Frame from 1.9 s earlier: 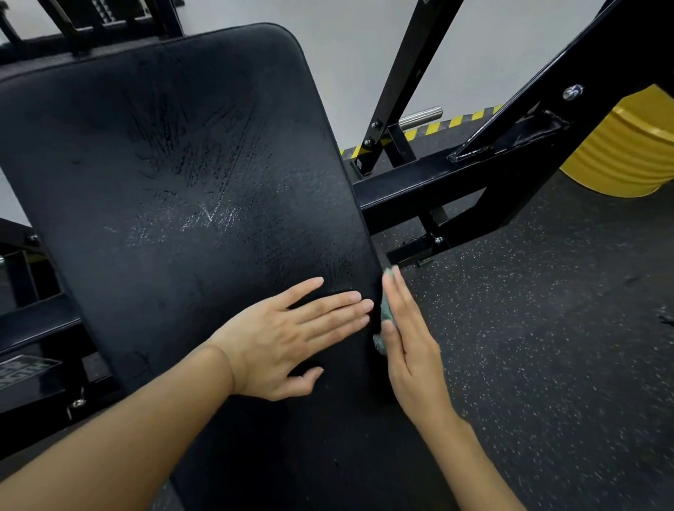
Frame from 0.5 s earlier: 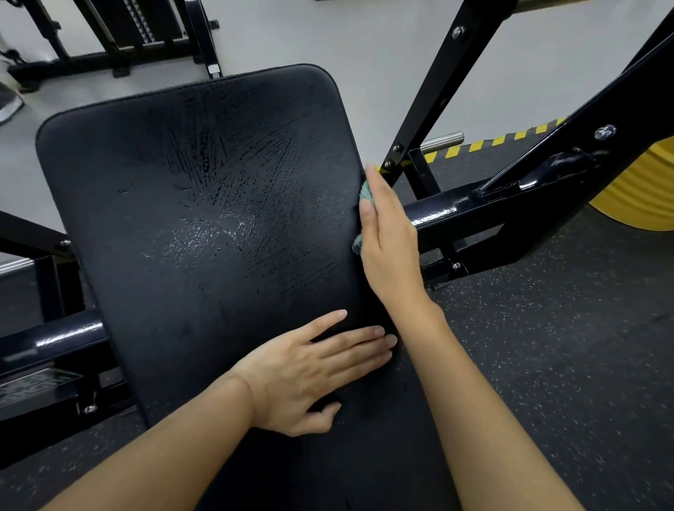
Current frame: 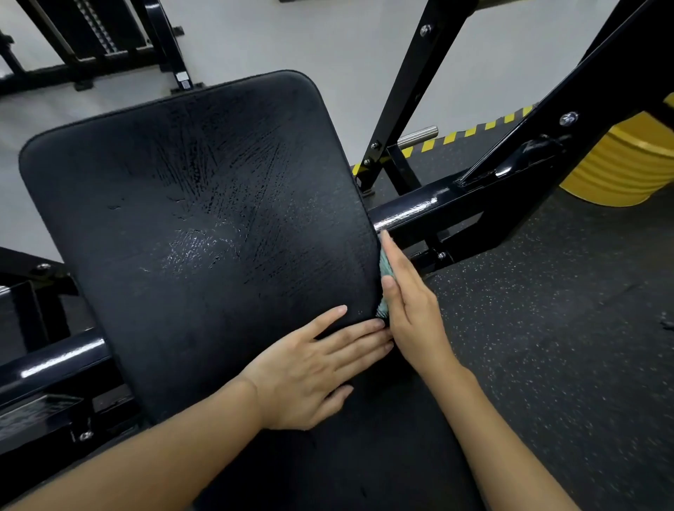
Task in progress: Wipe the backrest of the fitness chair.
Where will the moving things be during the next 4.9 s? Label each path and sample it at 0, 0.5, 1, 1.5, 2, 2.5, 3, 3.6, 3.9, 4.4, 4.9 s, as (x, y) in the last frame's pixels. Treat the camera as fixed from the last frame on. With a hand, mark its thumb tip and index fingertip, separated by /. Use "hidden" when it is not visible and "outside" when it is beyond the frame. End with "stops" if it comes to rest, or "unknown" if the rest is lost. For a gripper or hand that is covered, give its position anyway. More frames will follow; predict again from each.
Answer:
green mesh scrubbing pad: (384, 280) (369, 244) (362, 220) (354, 206) (351, 193) (330, 144) (327, 148) (338, 132) (278, 134) (212, 164) (168, 242)
left hand: (347, 380)/(381, 331) (319, 346)/(358, 304) (270, 255)/(306, 214) (267, 252)/(304, 209) (268, 253)/(305, 209) (268, 253)/(305, 209) (268, 254)/(306, 210) (250, 259)/(280, 212) (177, 230)/(200, 170) (261, 209)/(265, 146) (211, 274)/(208, 210)
right hand: (385, 273)/(382, 233) (369, 229)/(370, 194) (364, 215)/(366, 179) (354, 192)/(356, 162) (350, 188)/(354, 149) (329, 123)/(331, 99) (326, 144)/(329, 105) (307, 146)/(313, 105) (243, 173)/(236, 126) (302, 212)/(300, 160) (298, 217)/(302, 165)

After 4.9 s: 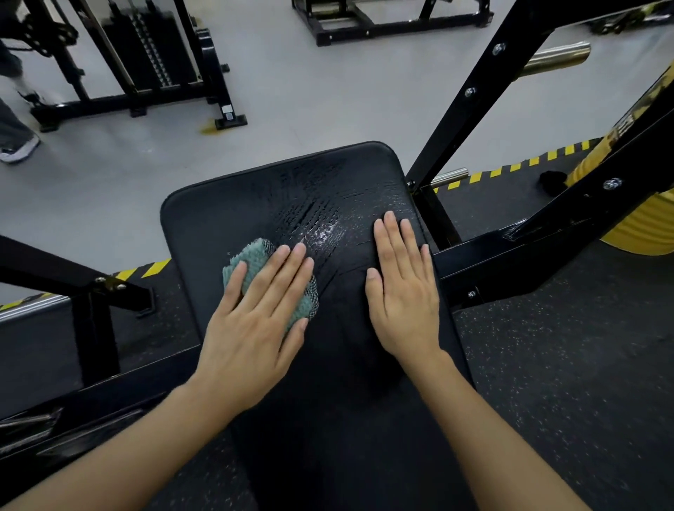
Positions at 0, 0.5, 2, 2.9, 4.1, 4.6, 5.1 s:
green mesh scrubbing pad: (270, 282) (268, 286) (186, 206) (212, 318) (209, 318) (197, 264) (218, 329)
left hand: (302, 313)/(304, 256) (291, 316)/(275, 257) (211, 212)/(149, 182) (241, 344)/(203, 303) (242, 334)/(199, 292) (218, 285)/(190, 246) (235, 347)/(216, 303)
right hand: (377, 265)/(383, 220) (375, 265)/(381, 221) (310, 265)/(299, 219) (311, 265)/(300, 218) (312, 264)/(304, 217) stops

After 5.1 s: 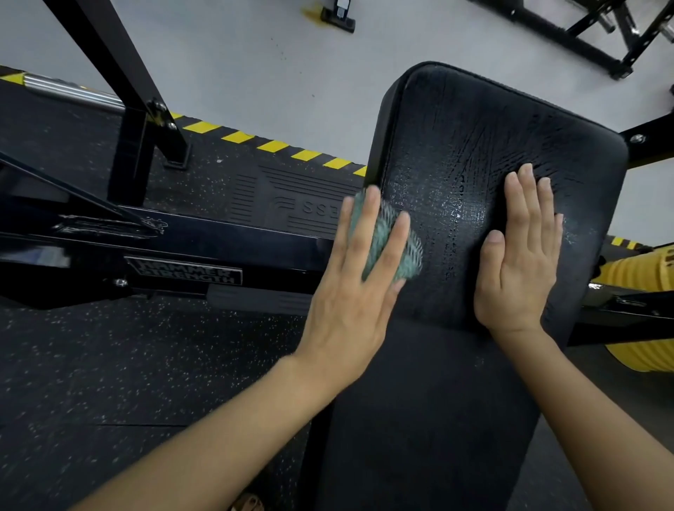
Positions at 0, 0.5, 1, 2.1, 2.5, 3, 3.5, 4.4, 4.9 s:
green mesh scrubbing pad: (383, 238) (392, 193) (369, 282) (356, 323) (345, 372) (364, 292) (340, 400) (350, 339) (331, 423)
left hand: (393, 266)/(396, 210) (399, 228)/(404, 172) (377, 311)/(383, 257) (363, 354)/(363, 301) (358, 397)/(354, 350) (373, 316)/(362, 264) (350, 424)/(342, 374) (355, 365)/(354, 316) (342, 451)/(342, 402)
right hand: (501, 228)/(520, 175) (503, 227)/(522, 173) (501, 228)/(521, 173) (426, 353)/(446, 304) (430, 353)/(448, 303) stops

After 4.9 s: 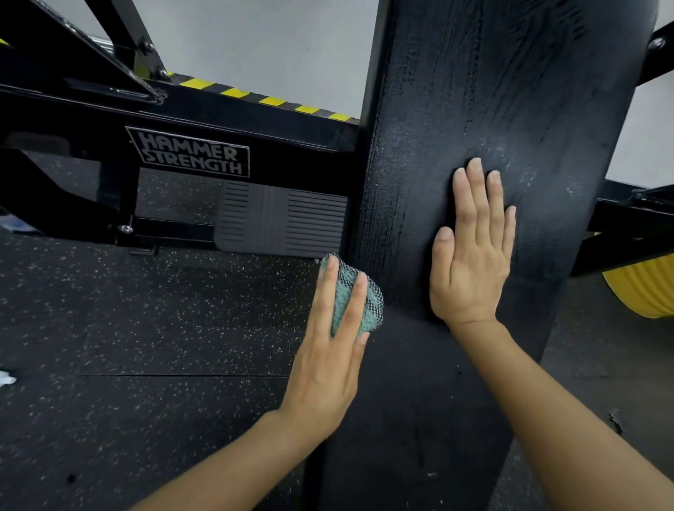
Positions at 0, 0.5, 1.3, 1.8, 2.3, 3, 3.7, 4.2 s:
green mesh scrubbing pad: (351, 296) (362, 215) (348, 301) (353, 269) (342, 332) (345, 306) (330, 417) (337, 349)
left hand: (362, 327)/(361, 270) (370, 239)/(362, 185) (359, 322)/(349, 270) (364, 292)/(353, 241) (353, 350)/(343, 303) (354, 326)/(342, 274) (341, 431)/(327, 391) (345, 366)/(333, 317)
right hand: (452, 224)/(469, 170) (452, 224)/(468, 170) (452, 225)/(470, 170) (429, 271)/(449, 221) (403, 343)/(417, 298) stops

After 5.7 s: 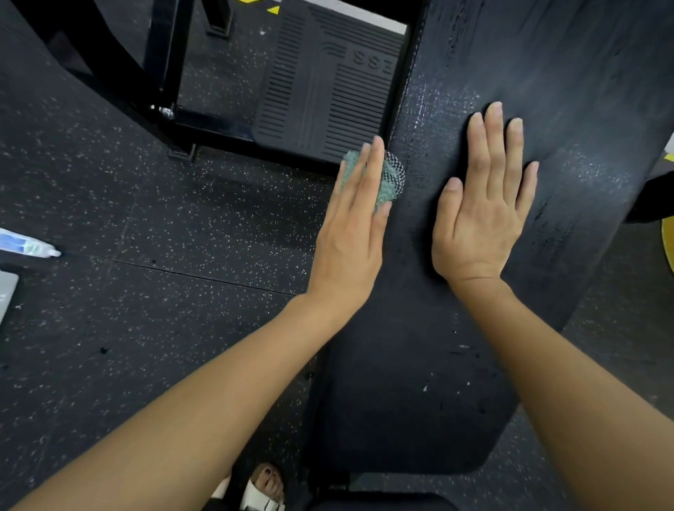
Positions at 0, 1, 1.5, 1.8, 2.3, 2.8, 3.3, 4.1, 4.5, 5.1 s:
green mesh scrubbing pad: (373, 180) (336, 323) (340, 290) (326, 345) (346, 263) (322, 342) (310, 374) (311, 374) (300, 412) (311, 371)
left hand: (380, 197)/(369, 143) (349, 337)/(335, 291) (346, 309)/(336, 262) (335, 361)/(325, 321) (353, 276)/(336, 231) (333, 364)/(320, 318) (322, 387)/(311, 345) (322, 392)/(309, 350) (311, 425)/(300, 388) (322, 385)/(310, 349)
right hand: (460, 179)/(487, 115) (400, 323)/(417, 282) (400, 324)/(414, 280) (400, 324)/(413, 280) (401, 325)/(415, 281) (402, 324)/(419, 280) stops

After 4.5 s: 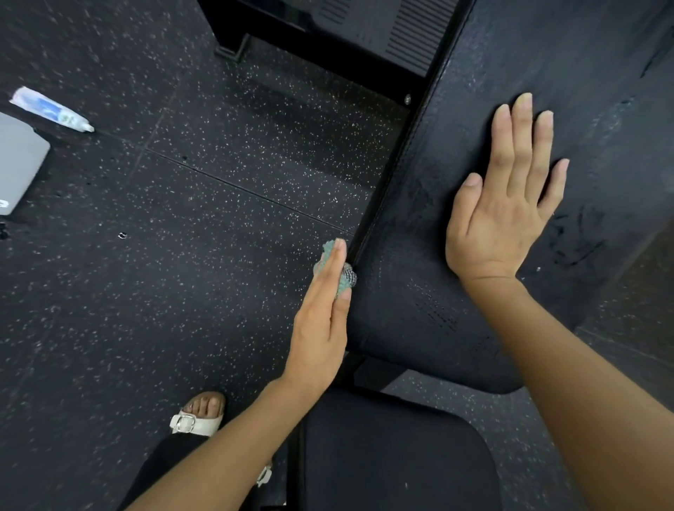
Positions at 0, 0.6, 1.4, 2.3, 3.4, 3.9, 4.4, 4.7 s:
green mesh scrubbing pad: (335, 269) (357, 220) (325, 289) (326, 295) (362, 214) (402, 116) (377, 187) (371, 207)
left hand: (344, 287)/(339, 240) (365, 240)/(360, 191) (335, 305)/(325, 262) (330, 315)/(323, 273) (371, 237)/(367, 185) (418, 128)/(405, 71) (382, 213)/(384, 154) (378, 229)/(384, 175)
right hand: (482, 174)/(519, 107) (484, 173)/(520, 109) (490, 173)/(524, 110) (488, 173)/(522, 110) (478, 176)/(511, 112) (477, 174)/(510, 113) (475, 181)/(510, 121) (417, 278)/(451, 230)

